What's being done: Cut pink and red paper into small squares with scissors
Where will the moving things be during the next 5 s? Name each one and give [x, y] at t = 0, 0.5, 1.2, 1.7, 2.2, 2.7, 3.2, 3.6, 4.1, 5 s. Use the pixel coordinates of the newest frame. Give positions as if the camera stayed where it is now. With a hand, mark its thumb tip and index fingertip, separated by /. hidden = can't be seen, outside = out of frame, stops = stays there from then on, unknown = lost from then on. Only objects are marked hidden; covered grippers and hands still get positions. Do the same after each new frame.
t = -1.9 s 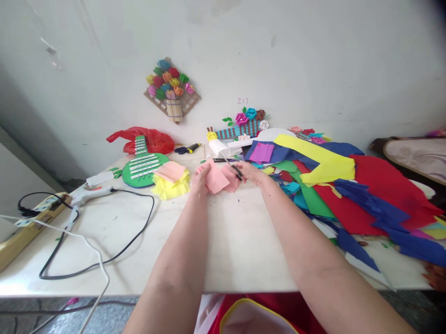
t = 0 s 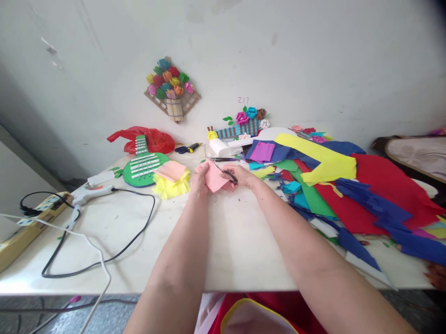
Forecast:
black-handled scissors: [226, 173] [226, 173] [225, 172] [225, 171] [224, 171] [223, 169] [228, 164] [228, 163] [231, 163] [233, 167]
bunch of pink paper squares: [215, 177] [216, 177] [216, 177] [216, 178] [217, 178] [217, 178] [215, 176] [215, 175] [212, 170] [204, 165]
left hand: [208, 163]/[206, 165] [210, 163]/[208, 164] [210, 163]/[208, 164] [211, 164]/[209, 164] [213, 163]/[211, 164] [211, 163]/[210, 163] [208, 161]/[207, 163] [206, 160]/[206, 162] [218, 167]/[215, 164] [215, 165]/[209, 164]
right hand: [217, 176]/[225, 176] [217, 173]/[224, 177] [216, 177]/[223, 176] [217, 175]/[223, 176] [217, 175]/[222, 175] [217, 173]/[221, 173] [221, 174]/[226, 168] [224, 174]/[226, 166] [226, 170]/[228, 163] [223, 170]/[228, 166]

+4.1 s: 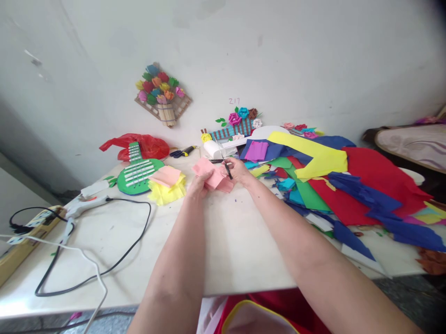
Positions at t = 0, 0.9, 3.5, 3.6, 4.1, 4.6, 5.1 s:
black-handled scissors: [225, 164] [227, 169] [223, 176] [223, 176] [224, 176] [242, 162] [248, 172]
bunch of pink paper squares: [208, 173] [199, 169] [197, 170] [197, 170] [197, 170] [195, 170] [194, 170]
left hand: [213, 169]/[210, 167] [210, 168]/[204, 167] [207, 168]/[202, 167] [208, 168]/[203, 167] [207, 168]/[202, 167] [205, 167]/[199, 167] [203, 167]/[198, 167]
right hand: [221, 172]/[222, 164] [219, 172]/[223, 168] [218, 180]/[222, 180] [218, 180]/[221, 180] [217, 179]/[221, 181] [239, 163]/[242, 163] [247, 173]/[250, 170]

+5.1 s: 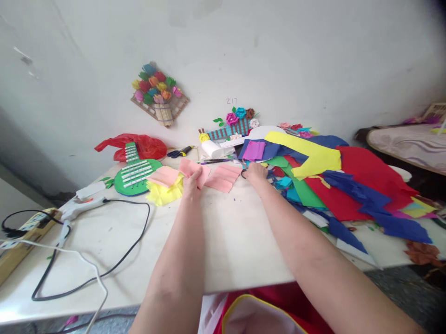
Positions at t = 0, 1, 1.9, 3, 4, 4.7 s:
bunch of pink paper squares: [192, 170] [203, 169] [210, 164] [209, 163] [165, 175] [166, 176]
left hand: [201, 167]/[197, 167] [213, 169]/[209, 167] [198, 164]/[201, 169] [203, 169]/[201, 175] [179, 176]/[178, 175] [213, 166]/[215, 176]
right hand: [245, 172]/[248, 169] [220, 163]/[220, 173] [222, 169]/[224, 171] [223, 168]/[224, 171] [223, 172]/[227, 177] [213, 178]/[214, 180]

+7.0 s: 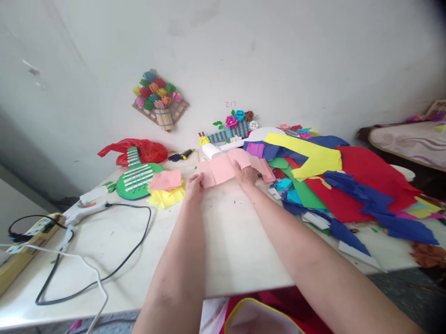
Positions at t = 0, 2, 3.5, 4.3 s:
long pink paper strip: [233, 166] [236, 176] stops
left hand: [204, 171]/[202, 175] [189, 173]/[194, 176] [171, 189]/[173, 186] [164, 185]/[165, 184]

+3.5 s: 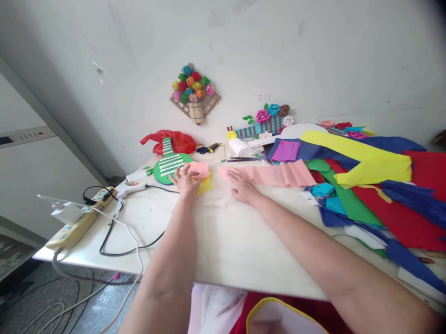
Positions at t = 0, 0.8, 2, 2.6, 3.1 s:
single pink paper square: [197, 168] [195, 168] hidden [235, 170] [233, 168]
right hand: [233, 189]/[224, 174] [233, 189]/[224, 175] [234, 176]/[230, 178] [246, 168]/[246, 169] [245, 167]/[244, 169]

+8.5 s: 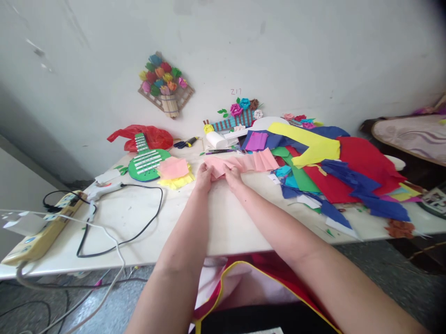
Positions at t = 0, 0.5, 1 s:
right hand: [221, 164]/[221, 166] [218, 168]/[219, 167] [214, 175]/[218, 174]

